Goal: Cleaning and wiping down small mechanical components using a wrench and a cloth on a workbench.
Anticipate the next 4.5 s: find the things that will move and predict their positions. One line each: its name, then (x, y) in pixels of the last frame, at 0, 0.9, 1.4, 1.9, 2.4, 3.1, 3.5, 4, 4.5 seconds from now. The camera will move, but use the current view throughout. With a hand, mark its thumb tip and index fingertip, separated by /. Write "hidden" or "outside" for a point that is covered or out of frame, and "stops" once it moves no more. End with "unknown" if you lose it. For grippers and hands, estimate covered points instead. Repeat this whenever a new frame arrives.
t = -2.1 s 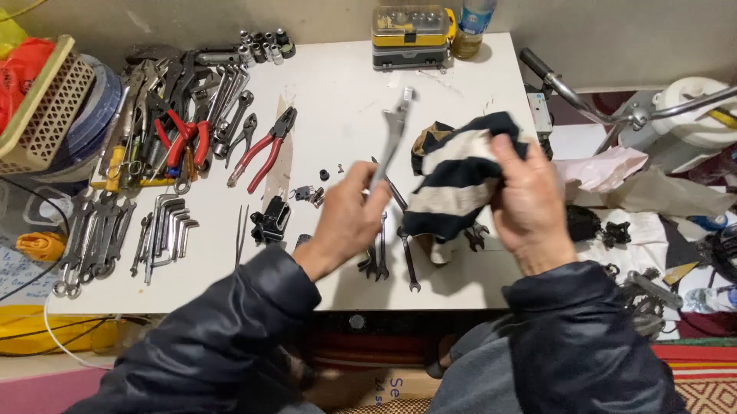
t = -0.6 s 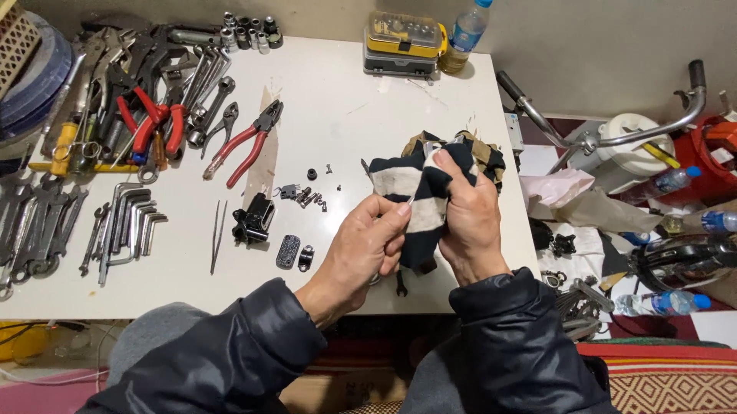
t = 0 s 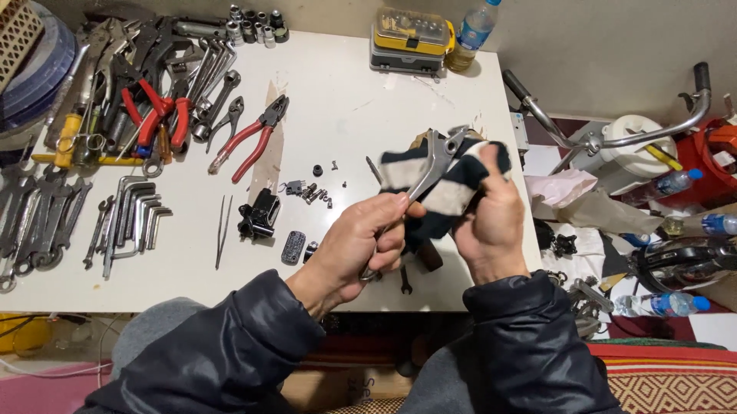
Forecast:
silver metal brake lever: (421, 186) (449, 194) (438, 196) (432, 195) (427, 196) (434, 197) (434, 196) (441, 209) (444, 223)
black and white striped cloth: (443, 190) (424, 190) (448, 189) (438, 191) (446, 191) (441, 190) (440, 191) (463, 191) (469, 197)
left hand: (403, 197)/(420, 210) (423, 207)/(447, 222) (426, 213)/(444, 231) (419, 211)/(435, 230) (408, 202)/(434, 220) (429, 219)/(434, 231) (424, 215)/(435, 233) (430, 230)/(432, 245) (433, 231)/(434, 250)
right hand: (489, 149)/(464, 156) (486, 158)/(466, 160) (480, 159)/(455, 189) (465, 157)/(451, 183) (460, 154)/(461, 169) (476, 156)/(468, 163) (466, 158)/(465, 161) (500, 148)/(492, 160) (485, 162)/(492, 167)

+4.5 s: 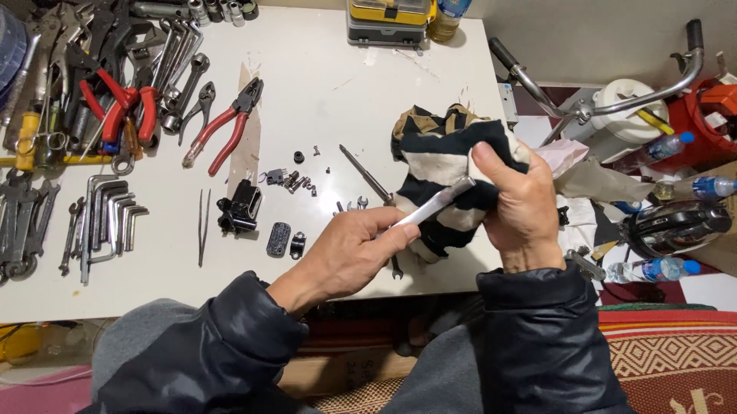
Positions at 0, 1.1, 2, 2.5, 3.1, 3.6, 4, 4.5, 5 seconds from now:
silver metal brake lever: (428, 208) (425, 188) (420, 193) (424, 194) (405, 181) (412, 198) (419, 195) (425, 196) (420, 191)
black and white striped cloth: (455, 178) (429, 160) (445, 176) (451, 176) (428, 156) (424, 163) (424, 162) (434, 171) (427, 167)
left hand: (417, 218)/(420, 236) (415, 213)/(430, 217) (411, 214)/(427, 219) (415, 215)/(430, 215) (404, 203)/(418, 212) (410, 216)/(419, 220) (410, 222)/(417, 224) (411, 223)/(417, 211) (410, 217)/(424, 211)
right hand: (470, 140)/(478, 144) (445, 161)/(451, 153) (437, 167)/(457, 158) (448, 153)/(465, 159) (448, 170)/(429, 137) (427, 159)/(438, 148) (434, 150)/(443, 140) (447, 152)/(456, 147) (442, 153)/(445, 142)

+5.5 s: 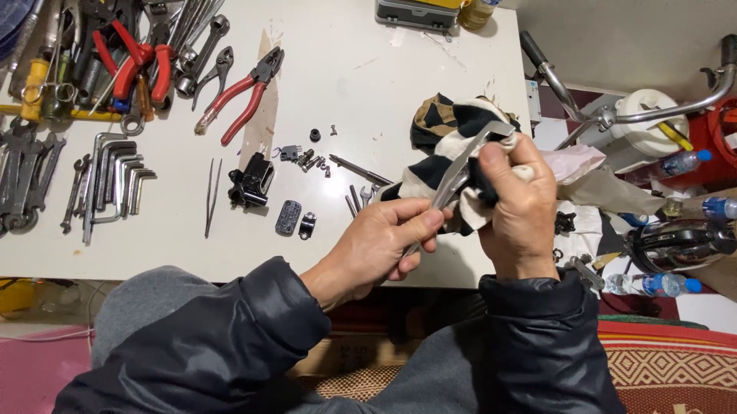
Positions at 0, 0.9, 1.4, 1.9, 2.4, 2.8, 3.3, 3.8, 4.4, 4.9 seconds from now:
silver metal brake lever: (449, 182) (441, 165) (447, 190) (445, 173) (445, 178) (400, 149) (369, 118) (347, 108) (420, 196) (467, 138)
black and white striped cloth: (461, 170) (515, 149) (472, 159) (497, 150) (492, 142) (457, 168) (426, 194) (428, 195) (469, 169) (464, 178)
left hand: (439, 210)/(451, 210) (432, 200)/(448, 193) (431, 217)/(444, 198) (422, 191)/(434, 187) (425, 197)/(438, 190) (429, 193)/(412, 182) (401, 161)/(386, 159) (384, 146)/(370, 143) (435, 203)/(445, 182) (434, 207)/(451, 217)
right hand: (485, 142)/(485, 152) (585, 133)/(567, 86) (495, 137)/(501, 136) (524, 129)/(512, 142) (500, 130)/(499, 116) (510, 138)/(479, 124) (468, 193)/(450, 167) (466, 226)/(457, 206) (455, 186)/(472, 154) (493, 147)/(502, 137)

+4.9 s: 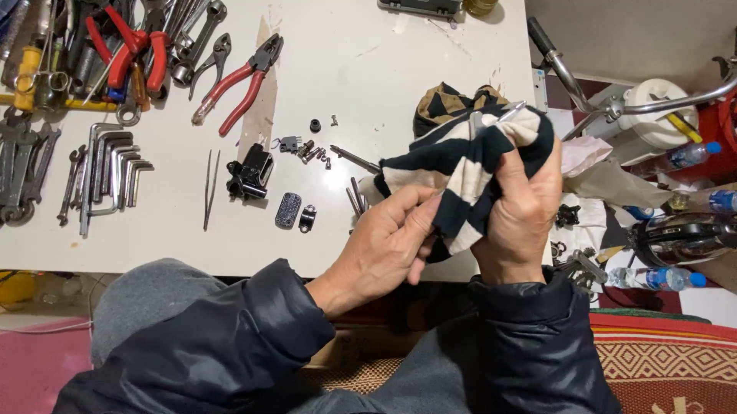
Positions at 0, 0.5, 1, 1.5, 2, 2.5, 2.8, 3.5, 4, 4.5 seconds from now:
silver metal brake lever: (474, 129) (467, 134) (434, 184) (428, 193) (431, 192) (434, 182) (431, 185) (439, 183) (436, 189) (451, 177)
black and white striped cloth: (470, 170) (460, 166) (455, 167) (449, 169) (442, 173) (448, 172) (447, 176) (448, 171) (441, 177) (455, 172)
left hand: (438, 201)/(456, 211) (427, 194)/(444, 209) (435, 198)/(452, 210) (427, 193)/(436, 203) (427, 198)/(436, 219) (427, 181)/(448, 195) (425, 188)/(428, 213) (430, 188)/(427, 218) (432, 191)/(431, 222) (434, 193)/(432, 223)
right hand: (502, 138)/(510, 128) (471, 146)/(463, 145) (495, 132)/(471, 143) (464, 138)/(448, 151) (487, 133)/(462, 155) (491, 130)/(471, 138) (477, 139)/(467, 146) (477, 139)/(468, 140) (472, 148)/(453, 157) (488, 144)/(478, 135)

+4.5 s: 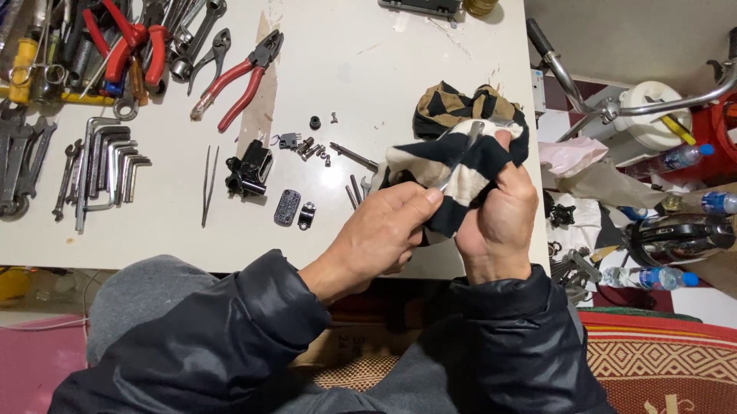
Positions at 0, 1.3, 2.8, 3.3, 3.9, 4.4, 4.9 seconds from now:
silver metal brake lever: (451, 175) (422, 191) (445, 176) (452, 183) (468, 208) (463, 194) (460, 208)
black and white striped cloth: (455, 170) (451, 166) (515, 178) (523, 143) (517, 174) (509, 167) (509, 181)
left hand: (435, 191)/(432, 221) (436, 192)/(433, 213) (427, 204)/(425, 211) (436, 210)/(435, 219) (454, 230)/(444, 242) (443, 220)/(452, 230) (441, 226)/(446, 232)
right hand: (487, 142)/(478, 133) (443, 143)/(453, 145) (612, 121)/(562, 146) (613, 145)/(555, 95) (540, 144)/(556, 139) (544, 161)/(540, 130) (523, 152)/(536, 139)

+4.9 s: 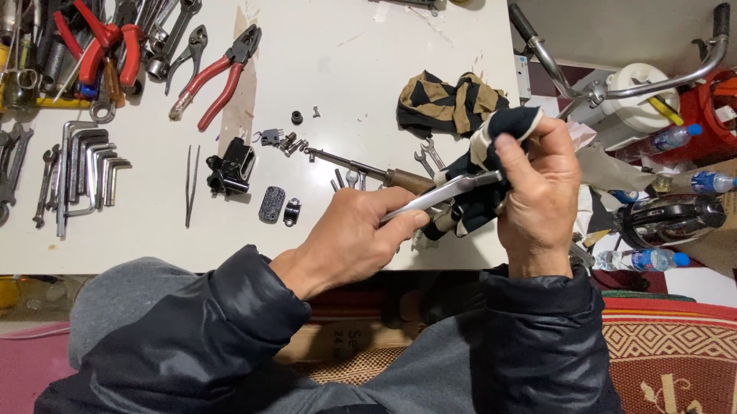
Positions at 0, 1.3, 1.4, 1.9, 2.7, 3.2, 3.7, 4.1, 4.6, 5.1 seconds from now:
silver metal brake lever: (438, 195) (432, 189) (437, 193) (446, 174) (440, 174) (441, 177) (444, 174) (440, 166) stops
black and white striped cloth: (486, 167) (492, 145) (493, 152) (515, 160) (474, 161) (471, 160) (471, 160) (463, 157) (470, 166) (472, 167)
left hand: (419, 214)/(426, 221) (415, 212)/(414, 224) (417, 215)/(411, 234) (412, 210)/(411, 192) (427, 233)/(432, 185) (424, 223)/(438, 197) (422, 213)/(438, 196) (430, 202)/(434, 180) (423, 199)/(434, 186) (419, 197)/(434, 192)
right hand: (498, 136)/(511, 122) (521, 150)/(534, 107) (511, 144)/(524, 126) (578, 121)/(558, 106) (485, 139)/(497, 127) (497, 132)/(487, 123) (507, 139)/(507, 122) (475, 135)/(471, 144) (498, 120)/(493, 134) (501, 126)/(494, 138)

